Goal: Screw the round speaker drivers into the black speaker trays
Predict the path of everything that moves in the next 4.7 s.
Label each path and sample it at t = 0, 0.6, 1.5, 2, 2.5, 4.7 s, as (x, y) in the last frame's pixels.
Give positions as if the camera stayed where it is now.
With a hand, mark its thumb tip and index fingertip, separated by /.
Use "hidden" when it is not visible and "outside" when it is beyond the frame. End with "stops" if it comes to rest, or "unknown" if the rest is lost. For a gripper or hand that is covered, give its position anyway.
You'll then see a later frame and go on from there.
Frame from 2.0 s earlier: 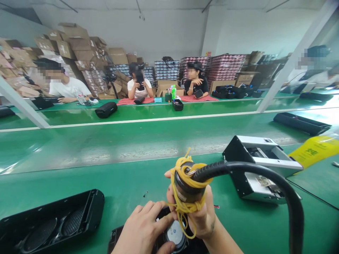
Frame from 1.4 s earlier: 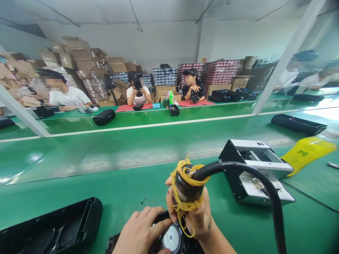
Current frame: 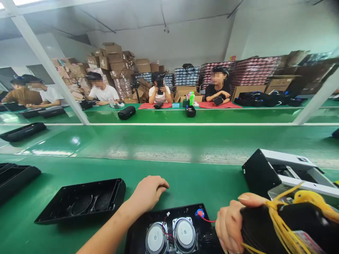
left hand: (164, 188)/(169, 190) (180, 235)/(183, 213) outside/(192, 231) (189, 242)/(192, 237) outside/(189, 247) unknown
right hand: outside/(240, 202) (273, 242)/(206, 178) unknown

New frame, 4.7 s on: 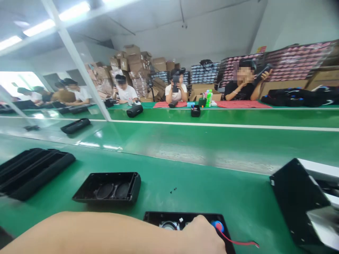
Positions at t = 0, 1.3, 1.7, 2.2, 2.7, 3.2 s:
round silver speaker driver: (195, 234) (195, 234) (195, 234) (190, 230) (184, 224) (205, 229)

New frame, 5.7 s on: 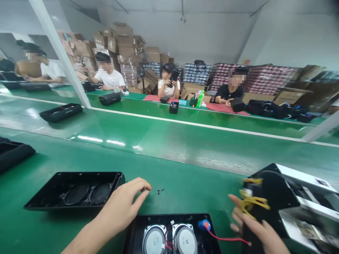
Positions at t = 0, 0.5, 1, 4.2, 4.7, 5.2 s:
black electric screwdriver with yellow cord: (254, 215) (265, 215) (281, 215) hidden hidden hidden
left hand: (147, 189)/(151, 193) (156, 191)/(159, 192) (154, 187)/(156, 190) unknown

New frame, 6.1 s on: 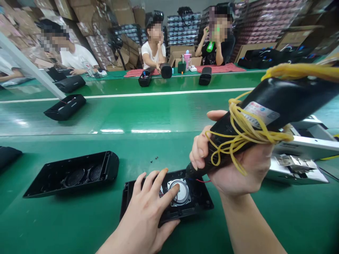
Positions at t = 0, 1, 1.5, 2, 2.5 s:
black electric screwdriver with yellow cord: (246, 131) (199, 135) (201, 133) (209, 127) (200, 128)
right hand: (278, 134)/(209, 116) (201, 146)/(184, 145) (205, 142)/(189, 145) (217, 126)/(199, 137) (204, 141)/(183, 139)

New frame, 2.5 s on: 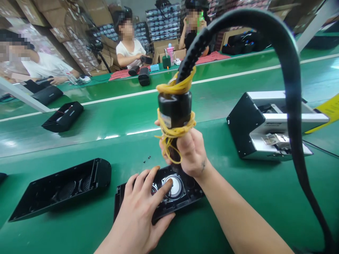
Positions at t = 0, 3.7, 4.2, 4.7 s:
black electric screwdriver with yellow cord: (175, 120) hidden hidden (219, 173)
left hand: (170, 208)/(173, 183) (180, 228)/(172, 222) (193, 231)/(177, 205) (182, 221)/(175, 188)

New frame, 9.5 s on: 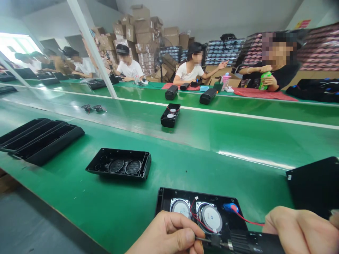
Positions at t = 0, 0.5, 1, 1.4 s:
left hand: (196, 234)/(202, 237) (191, 229)/(208, 233) outside/(202, 221) (199, 251)/(206, 211)

